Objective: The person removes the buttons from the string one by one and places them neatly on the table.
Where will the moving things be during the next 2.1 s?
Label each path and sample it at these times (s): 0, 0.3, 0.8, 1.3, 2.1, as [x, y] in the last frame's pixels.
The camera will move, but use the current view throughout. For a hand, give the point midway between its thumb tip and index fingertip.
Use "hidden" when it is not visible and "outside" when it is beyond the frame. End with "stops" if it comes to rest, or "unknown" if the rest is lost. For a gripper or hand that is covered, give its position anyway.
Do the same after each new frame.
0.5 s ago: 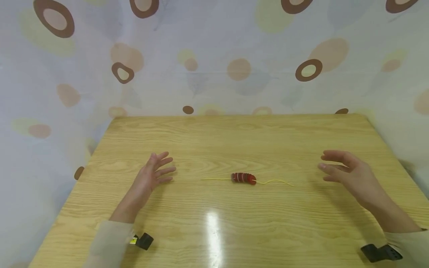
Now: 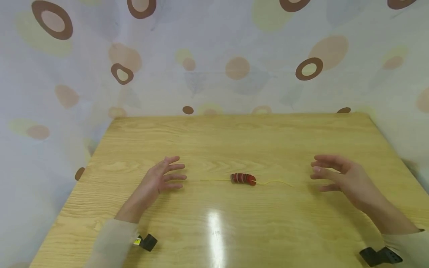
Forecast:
left hand: [181, 157] [191, 161] [208, 167] [219, 168] [230, 171]
right hand: [316, 163] [309, 166] [297, 170] [286, 172] [274, 178]

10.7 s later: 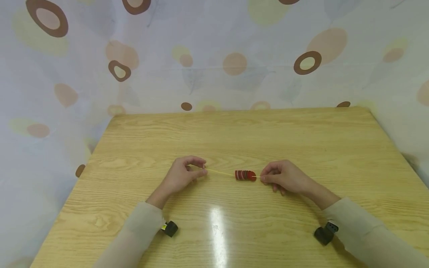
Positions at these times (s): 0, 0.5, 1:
gray-brown button: [204, 167] [201, 164] [187, 155]
left hand: [212, 166] [208, 164] [193, 155]

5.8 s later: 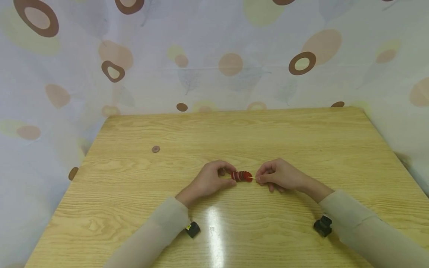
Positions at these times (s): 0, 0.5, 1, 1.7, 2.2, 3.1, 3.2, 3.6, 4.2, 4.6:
red button: [233, 176] [232, 175] [232, 174] [231, 172] [229, 172] [227, 172] [227, 172] [225, 172] [223, 172] [221, 171]
left hand: [241, 175] [240, 174] [239, 173] [238, 172] [236, 172] [234, 171] [234, 171] [232, 172] [230, 171] [228, 171]

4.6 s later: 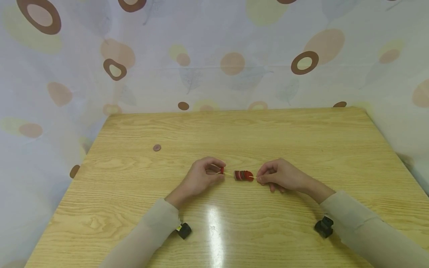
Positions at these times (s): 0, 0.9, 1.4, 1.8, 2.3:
red button: [222, 170] [217, 170] [216, 170] [214, 170] [211, 170]
left hand: [229, 170] [224, 170] [222, 170] [221, 170] [219, 169]

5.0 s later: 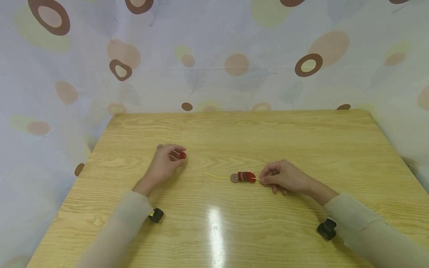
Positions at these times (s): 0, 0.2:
red button: [182, 156] [175, 149]
left hand: [192, 155] [185, 148]

